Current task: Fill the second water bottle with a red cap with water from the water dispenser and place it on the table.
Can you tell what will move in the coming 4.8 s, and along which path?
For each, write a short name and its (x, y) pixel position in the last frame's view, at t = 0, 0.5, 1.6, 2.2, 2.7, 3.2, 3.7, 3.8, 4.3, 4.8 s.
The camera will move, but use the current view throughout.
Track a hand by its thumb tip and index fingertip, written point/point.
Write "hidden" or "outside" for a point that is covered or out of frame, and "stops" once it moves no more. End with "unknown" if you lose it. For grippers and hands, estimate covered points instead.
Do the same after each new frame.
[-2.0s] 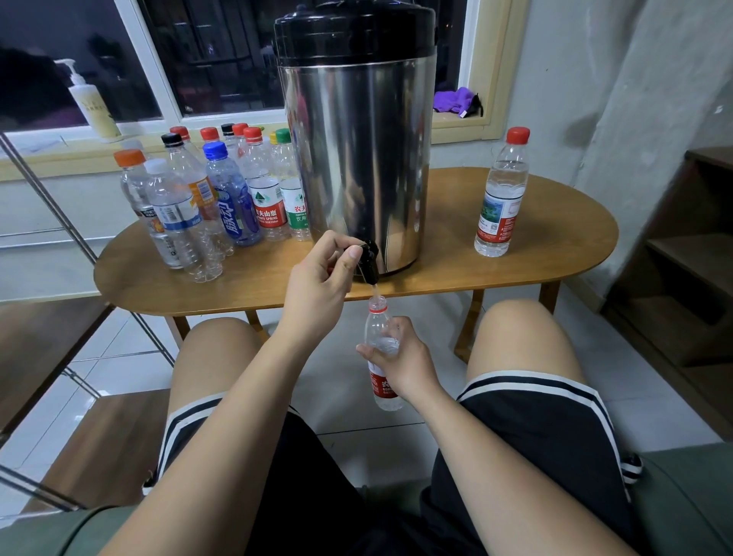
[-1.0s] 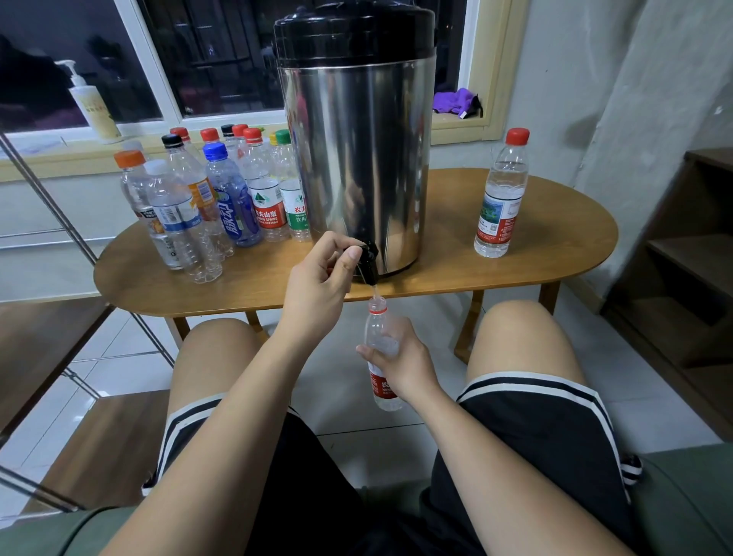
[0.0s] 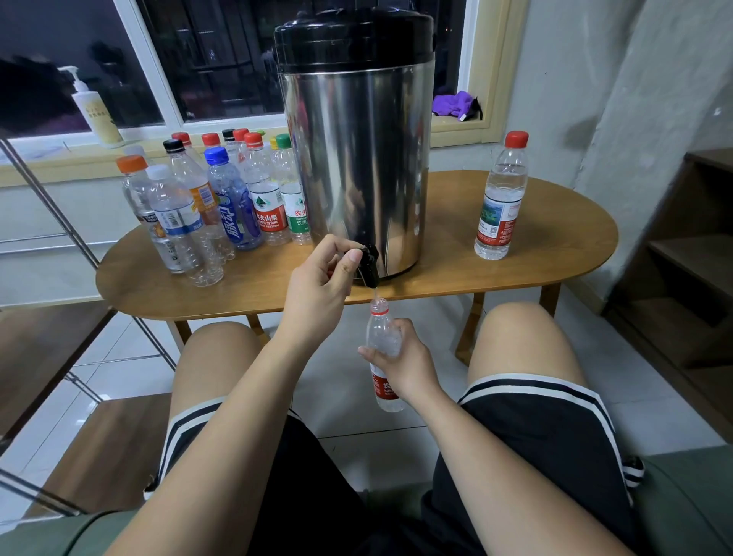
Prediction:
clear water bottle with red label: (385, 359) (385, 359) (384, 355) (384, 353) (375, 368) (374, 384) (371, 393) (372, 390) (373, 396) (377, 395)
red bottle cap: hidden hidden hidden hidden (355, 313) (352, 336) (347, 348) (353, 341) stops
black dispenser tap lever: (363, 252) (362, 253) (361, 237) stops
left hand: (355, 251)/(358, 256) (355, 251)/(359, 257) (356, 232)/(358, 238) (316, 294)/(331, 289) (376, 317)/(358, 299) (377, 342)/(357, 334) (363, 353)/(363, 337) (360, 349)/(365, 329) (361, 360)/(362, 340) (364, 353)/(360, 340)
right hand: (360, 343)/(390, 323) (361, 344)/(390, 324) (360, 341)/(388, 322) (356, 341)/(385, 323) (348, 357)/(377, 334) (347, 386)/(370, 354) (343, 395)/(364, 359) (344, 389)/(366, 361) stops

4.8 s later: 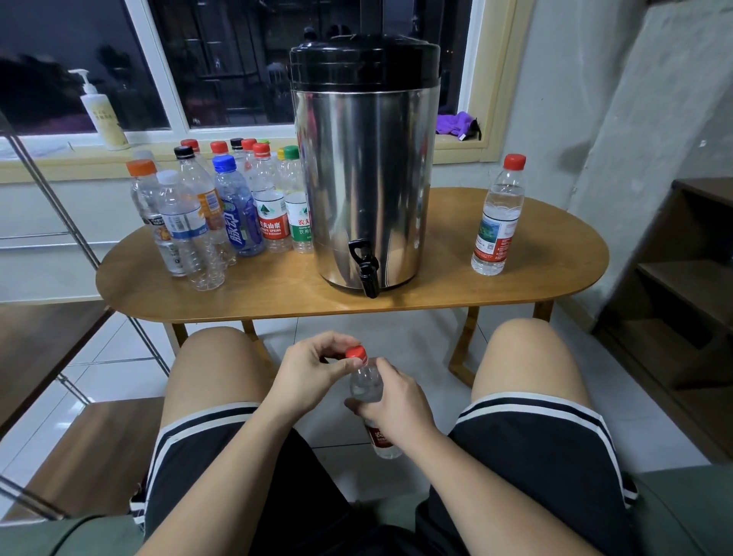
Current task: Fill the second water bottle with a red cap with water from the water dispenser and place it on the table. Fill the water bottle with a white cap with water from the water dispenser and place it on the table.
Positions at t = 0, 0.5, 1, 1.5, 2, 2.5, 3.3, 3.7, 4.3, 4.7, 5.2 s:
clear water bottle with red label: (373, 404) (372, 399) (373, 404) (387, 382) (461, 242) (469, 237) (472, 218) stops
red bottle cap: (356, 354) (352, 351) (354, 354) (380, 322) (473, 171) (481, 175) (484, 161) stops
clear water bottle with blue and white label: (189, 233) (189, 233) (189, 233) (189, 233) (189, 233) (189, 233) (189, 233) (189, 233) (189, 230) (212, 257) (346, 357)
white bottle cap: (168, 177) (168, 177) (168, 177) (168, 177) (168, 177) (168, 177) (168, 177) (168, 177) (167, 175) (177, 199) (339, 295)
left hand: (362, 362)/(358, 349) (359, 363)/(360, 338) (357, 360)/(363, 343) (352, 330)/(357, 332) (347, 334)/(354, 343) (345, 332)/(353, 344) (342, 320)/(345, 332) (280, 279)/(278, 281) (220, 241)/(176, 238) (245, 272)/(202, 268) (362, 383)/(341, 349)
right hand: (344, 399)/(365, 366) (343, 399)/(363, 365) (343, 400)/(361, 366) (361, 371)/(378, 342) (437, 226)/(461, 213) (441, 263)/(477, 237) (447, 255)/(486, 246) (421, 290)/(443, 294) (383, 335)/(402, 332) (381, 340)/(395, 341) (347, 374)/(356, 338)

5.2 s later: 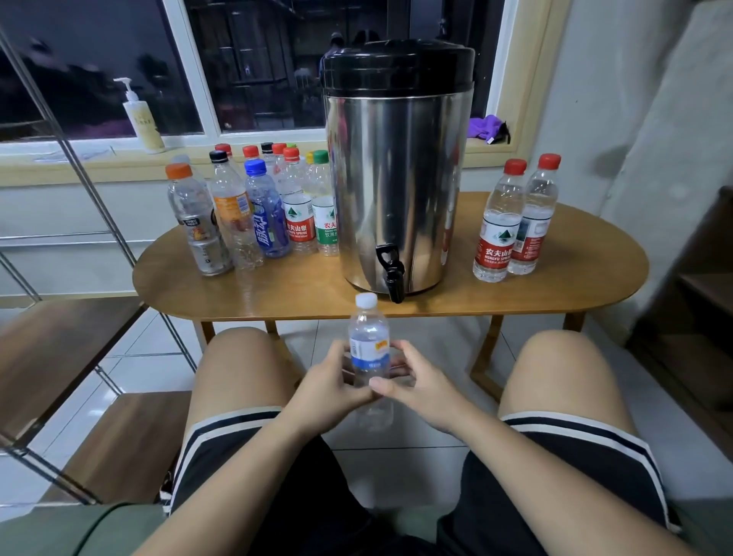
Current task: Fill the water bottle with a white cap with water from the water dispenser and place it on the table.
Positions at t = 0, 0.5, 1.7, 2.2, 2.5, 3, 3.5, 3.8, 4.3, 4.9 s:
clear water bottle with blue and white label: (371, 362) (395, 390) (414, 365) (414, 360) (415, 359) (414, 363) (411, 364) stops
white bottle cap: (366, 300) (360, 340) hidden hidden hidden hidden hidden hidden hidden hidden
left hand: (386, 389)/(365, 353) (361, 341)/(356, 315) (347, 307)/(349, 320) (375, 241)/(386, 245) (384, 250)/(385, 264) (385, 259)/(385, 271) stops
right hand: (371, 379)/(381, 343) (382, 406)/(387, 369) (398, 379)/(412, 350) (397, 370)/(416, 344) (397, 367)/(415, 341) (396, 370)/(414, 344) (392, 373)/(412, 347) (391, 374)/(411, 348) stops

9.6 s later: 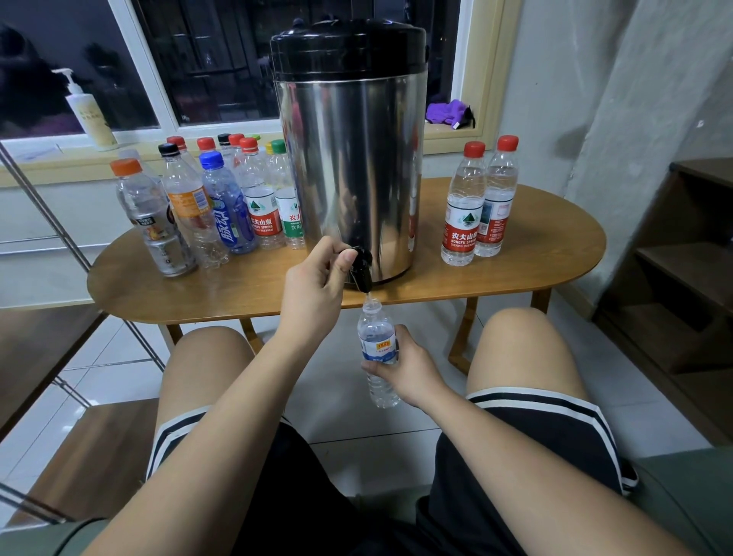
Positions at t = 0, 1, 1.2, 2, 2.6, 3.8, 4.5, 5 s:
left hand: (349, 251)/(346, 266) (349, 251)/(346, 266) (349, 251)/(346, 266) (350, 251)/(347, 266) (349, 251)/(346, 266) (349, 250)/(346, 265) (348, 243)/(344, 260) (350, 231)/(349, 250)

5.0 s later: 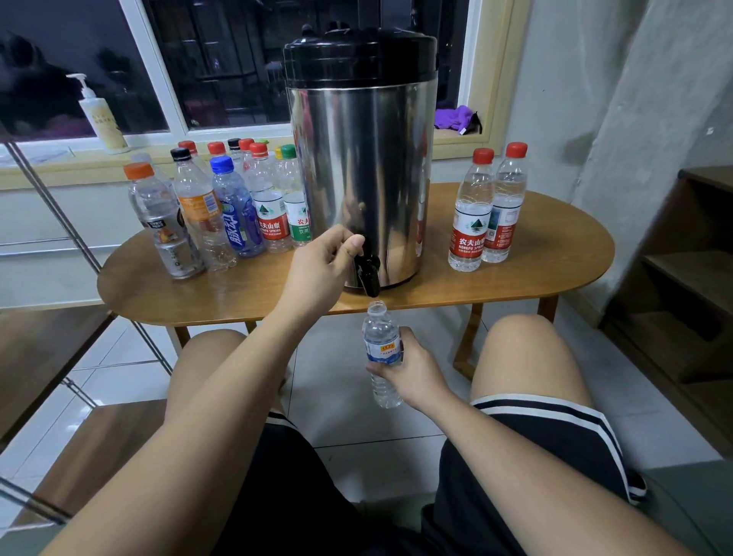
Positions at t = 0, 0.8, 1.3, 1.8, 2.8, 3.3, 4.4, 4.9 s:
clear water bottle with blue and white label: (384, 354) (376, 363) (368, 369) (371, 370) (369, 370) (366, 371) (428, 305) (514, 217)
white bottle cap: hidden hidden (349, 322) (350, 324) hidden hidden (441, 240) (529, 153)
left hand: (358, 236)/(357, 255) (356, 315)/(336, 305) (381, 328)/(354, 314) (376, 321)/(356, 323) (361, 329)/(348, 324) (362, 324)/(344, 325) (336, 329)/(339, 341) (344, 339)/(345, 351)
right hand: (367, 364)/(386, 339) (358, 375)/(378, 347) (354, 386)/(372, 356) (354, 387)/(369, 350) (353, 389)/(371, 357) (353, 390)/(367, 355) (413, 318)/(431, 291) (493, 219)/(525, 203)

